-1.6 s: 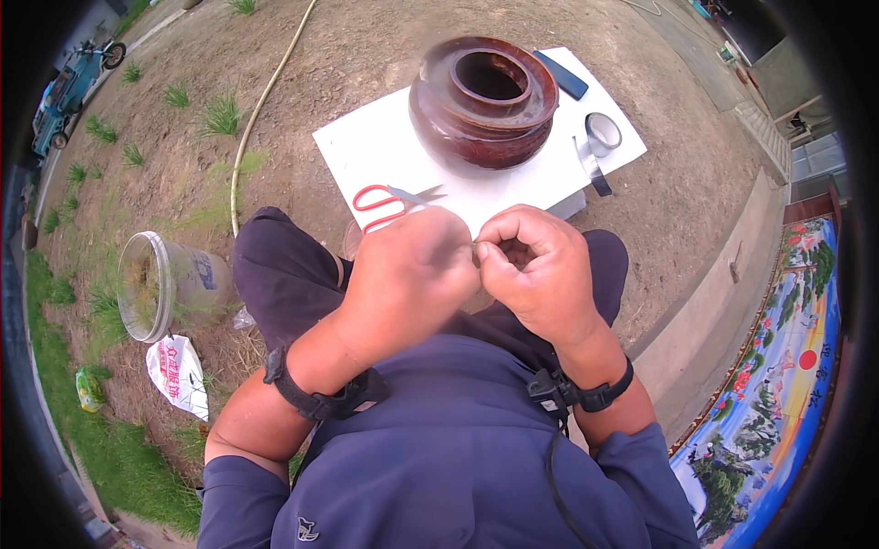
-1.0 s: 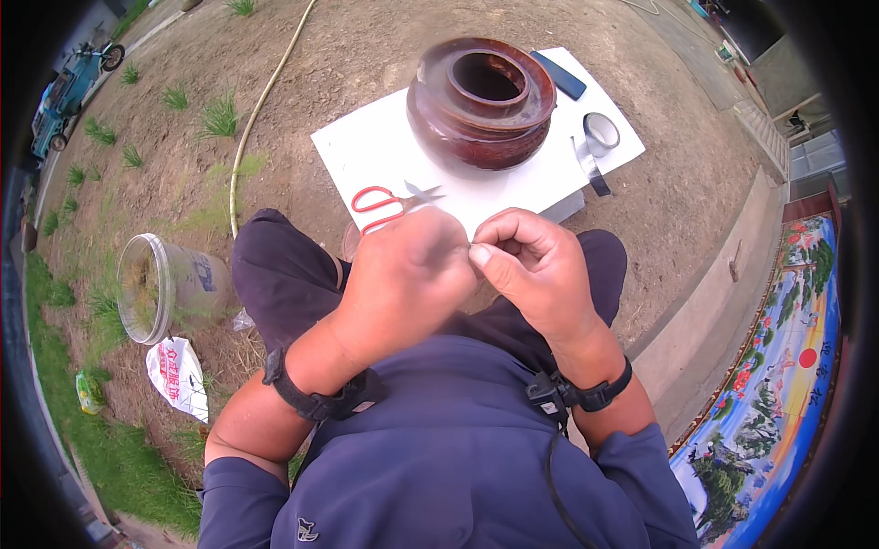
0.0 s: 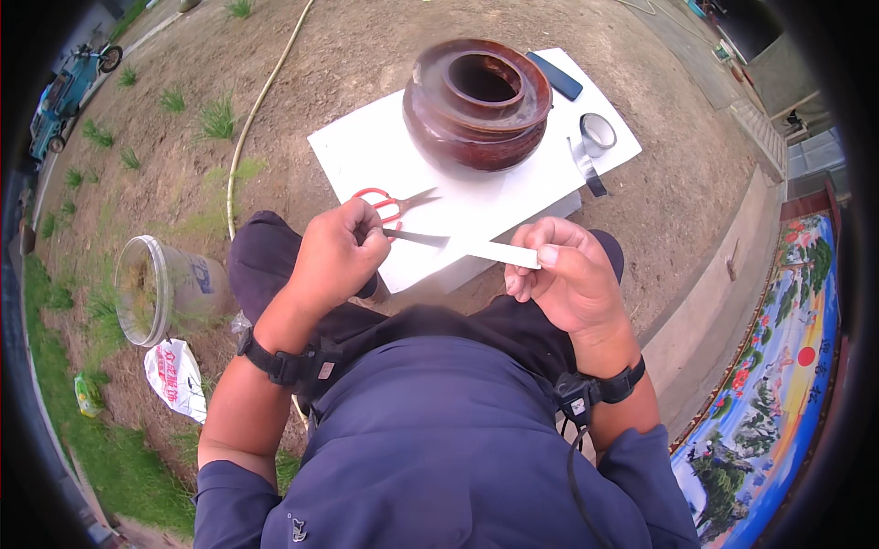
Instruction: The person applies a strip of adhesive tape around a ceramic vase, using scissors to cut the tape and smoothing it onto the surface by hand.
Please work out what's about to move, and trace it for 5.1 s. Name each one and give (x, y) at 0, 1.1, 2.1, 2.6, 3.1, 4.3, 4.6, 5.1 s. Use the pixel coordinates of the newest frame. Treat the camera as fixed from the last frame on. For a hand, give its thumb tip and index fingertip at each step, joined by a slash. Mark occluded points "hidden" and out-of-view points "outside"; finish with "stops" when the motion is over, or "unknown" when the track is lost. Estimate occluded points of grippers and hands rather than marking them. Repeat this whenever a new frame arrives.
brown glazed ceramic vase: (477, 106) (477, 106) (477, 106) (477, 106) (470, 101) (504, 166) (502, 164) (496, 155)
silver adhesive tape strip: (497, 253) (513, 268) (445, 233) (429, 225) (373, 212) (367, 219) (375, 217) (411, 192)
dark thin tape backing strip: (415, 237) (345, 203) (334, 198) (334, 198) hidden hidden hidden hidden
left hand: (370, 231)/(370, 232) (315, 185)/(314, 183) (430, 250)/(432, 222) (411, 234)/(412, 223) (366, 215)/(368, 205) (360, 208)/(362, 203) (370, 205)/(372, 199) (406, 182)/(407, 179)
right hand: (542, 244)/(523, 244) (575, 261)/(564, 267) (458, 219)/(449, 224) (458, 206)/(447, 215) (455, 135)/(478, 94) (531, 113)/(521, 107) (518, 98)/(509, 100) (505, 94)/(501, 94)

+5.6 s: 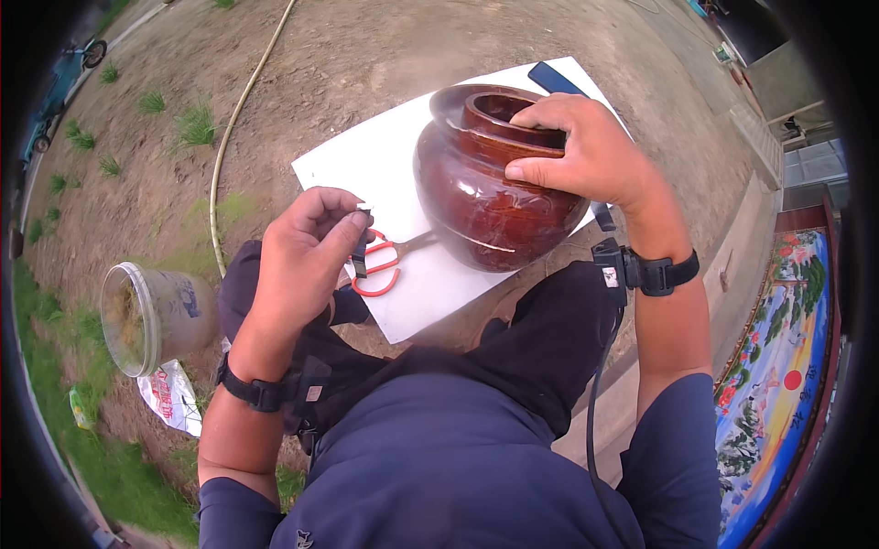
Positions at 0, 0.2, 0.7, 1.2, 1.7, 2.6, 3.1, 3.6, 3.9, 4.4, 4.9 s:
brown glazed ceramic vase: (497, 181) (493, 168) (490, 182) (488, 195) (499, 182) (513, 157) (505, 159) (505, 162) (508, 162) (524, 176) (524, 176)
silver adhesive tape strip: (361, 240) (362, 233) (381, 251) (395, 243) (374, 248) (414, 210) (414, 218) (442, 216) (451, 217) (500, 127) (468, 76)
left hand: (359, 213)/(358, 206) (358, 209)/(357, 202) (385, 217)/(384, 213) (396, 223)/(394, 221) (377, 216)/(375, 213) (422, 177)/(418, 174) (426, 188)/(422, 185) (452, 189)/(448, 185) (462, 192)/(457, 187) (498, 138)/(489, 128) (472, 73)/(466, 71)
right hand: (518, 166)/(519, 130) (511, 175)/(524, 129) (465, 244)/(490, 210) (510, 150)/(498, 96) (538, 141)/(529, 103) (569, 130)/(592, 131) (563, 138)/(579, 140) (564, 152)/(578, 166) (581, 152)/(600, 157) (597, 153)/(574, 131) (581, 171)/(553, 160)

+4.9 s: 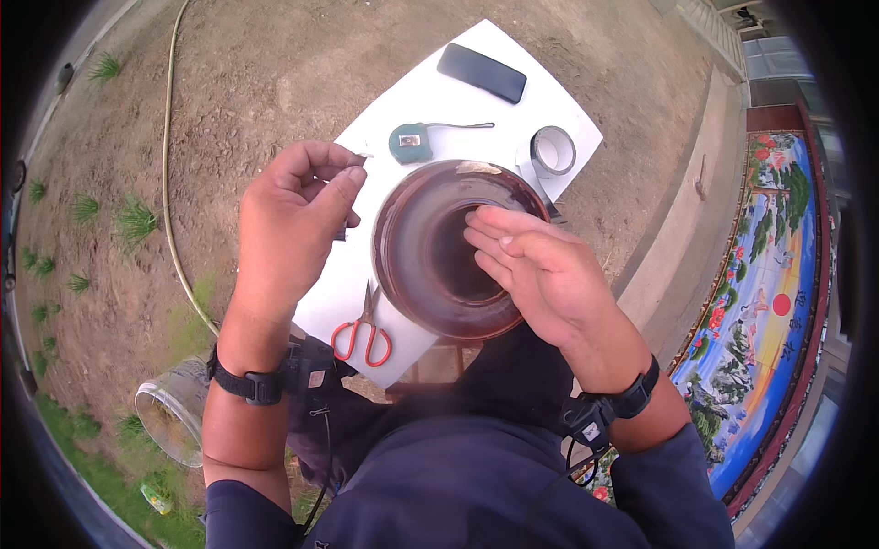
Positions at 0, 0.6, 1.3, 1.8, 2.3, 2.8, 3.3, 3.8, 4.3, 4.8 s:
brown glazed ceramic vase: (450, 250) (459, 258) (444, 274) (448, 271) (451, 256) (474, 260) (431, 257) (432, 254) (424, 265) (418, 272)
silver adhesive tape strip: (356, 172) (340, 228) (359, 271) (351, 272) (372, 273) (317, 324) (314, 324) (309, 300) (315, 271) (326, 233)
left hand: (358, 170)/(352, 160) (328, 233)/(325, 229) (349, 275)/(346, 268) (347, 274)/(342, 269) (365, 279)/(360, 277) (314, 329)/(313, 327) (310, 328)/(310, 328) (302, 295)/(304, 296) (310, 249)/(311, 252) (325, 231)/(323, 230)
right hand: (510, 235)/(481, 210) (447, 249)/(434, 240) (432, 259)/(423, 252) (424, 253)/(419, 245) (460, 220)/(442, 230) (460, 206)/(457, 231) (498, 234)/(473, 226) (491, 246)/(460, 233) (480, 265)/(443, 259) (482, 278)/(439, 262)

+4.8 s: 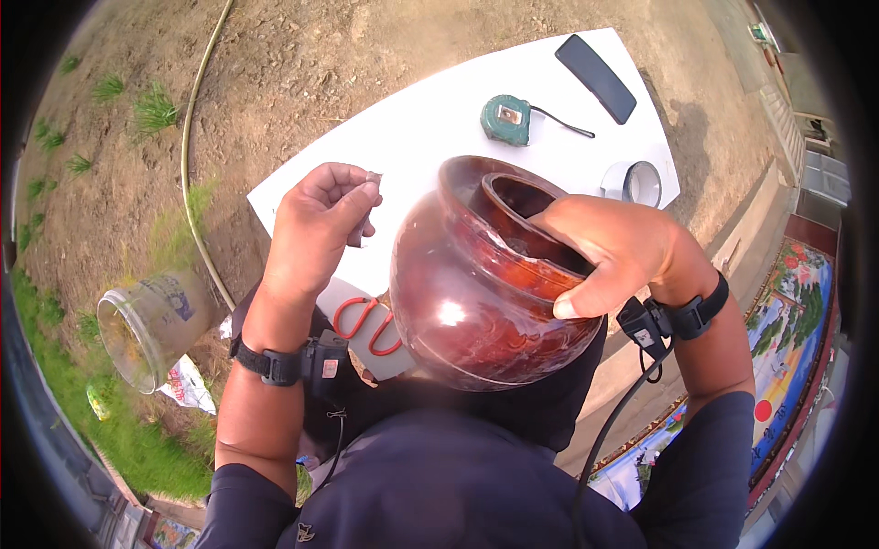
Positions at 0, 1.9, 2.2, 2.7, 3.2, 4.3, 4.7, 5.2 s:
brown glazed ceramic vase: (492, 277) (502, 233) (494, 235) (503, 276) (498, 279) (494, 276) (482, 263) (477, 254)
silver adhesive tape strip: (374, 185) (471, 292) (474, 301) (500, 293) (520, 289) (518, 288) (493, 277) (490, 267)
left hand: (374, 183)/(371, 181) (461, 301)/(455, 286) (465, 309)/(454, 300) (490, 299)/(479, 288) (504, 294)/(488, 281) (476, 302)/(469, 285) (424, 302)/(416, 291) (422, 277)/(415, 269)
right hand: (567, 311)/(507, 268) (542, 163)/(533, 121) (539, 165)/(527, 121) (571, 239)/(580, 222) (522, 294)/(539, 281) (542, 288)/(549, 276) (554, 272)/(554, 266) (555, 265)/(560, 260)

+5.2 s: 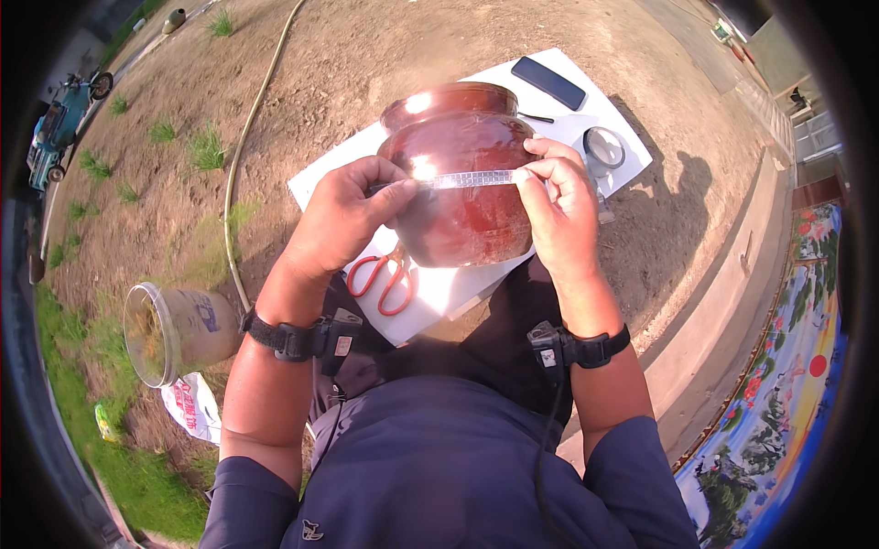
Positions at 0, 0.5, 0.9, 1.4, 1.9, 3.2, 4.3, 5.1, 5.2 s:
brown glazed ceramic vase: (457, 176) (457, 175) (458, 177) (465, 178) (468, 183) (459, 181) (496, 190) stops
silver adhesive tape strip: (467, 178) (468, 176) (463, 179) (444, 126) (444, 102) (486, 100) (508, 99) (517, 98) (519, 99)
left hand: (413, 185)/(410, 189) (414, 180)/(409, 187) (411, 189)/(409, 195) (401, 166)/(399, 166) (394, 133)/(386, 117) (584, 229)/(572, 143) (457, 207)/(421, 152) (466, 220)/(420, 155) (468, 222)/(424, 156)
right hand: (520, 174)/(525, 173) (521, 170)/(526, 169) (515, 154)/(517, 152) (499, 87)/(497, 80) (488, 54)/(484, 58) (540, 70)/(540, 73) (564, 78)/(564, 82) (575, 88)/(575, 91) (575, 87)/(575, 91)

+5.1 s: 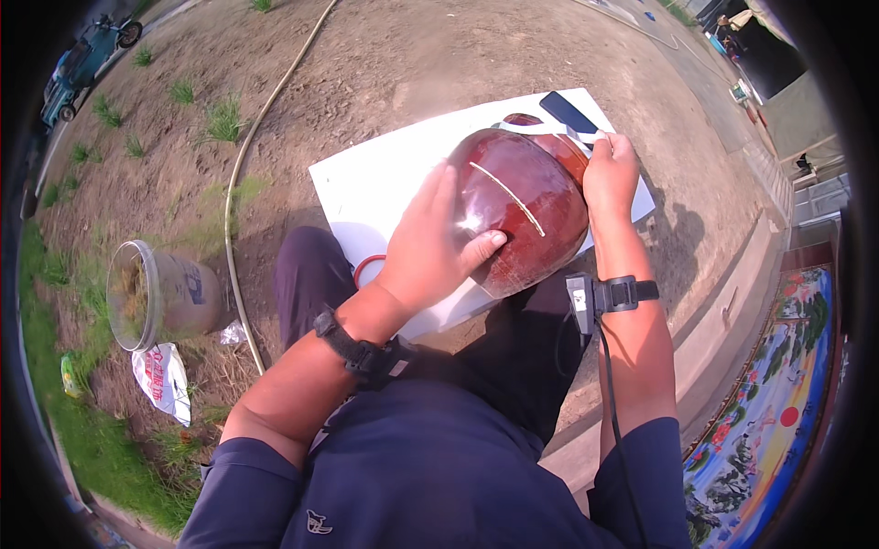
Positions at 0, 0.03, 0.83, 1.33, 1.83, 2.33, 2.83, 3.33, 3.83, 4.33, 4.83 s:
brown glazed ceramic vase: (516, 209) (518, 209) (504, 199) (514, 214) (501, 218) (501, 211) (507, 209) (511, 213) stops
silver adhesive tape strip: (544, 129) (546, 130) (539, 126) (534, 129) (532, 131) (528, 117) (527, 165) (509, 201) (509, 207) (507, 198) (508, 200)
left hand: (483, 235)/(451, 166) (486, 236)/(455, 166) (516, 269)/(549, 227) (483, 198)/(494, 157) (482, 132)/(470, 139) (481, 109)/(470, 117) (470, 127)/(470, 137) (457, 168)/(456, 172) (469, 168)/(459, 169) (452, 161)/(443, 160) (457, 163)/(445, 153)
right hand: (600, 129)/(598, 132) (600, 129)/(599, 132) (592, 121)/(589, 129) (590, 120)/(586, 126) (584, 119)/(581, 120) (595, 121)/(589, 124) (576, 184)/(576, 187) (567, 220)/(569, 230) (556, 243)/(567, 253) (551, 240)/(557, 239) (550, 238)/(554, 239)

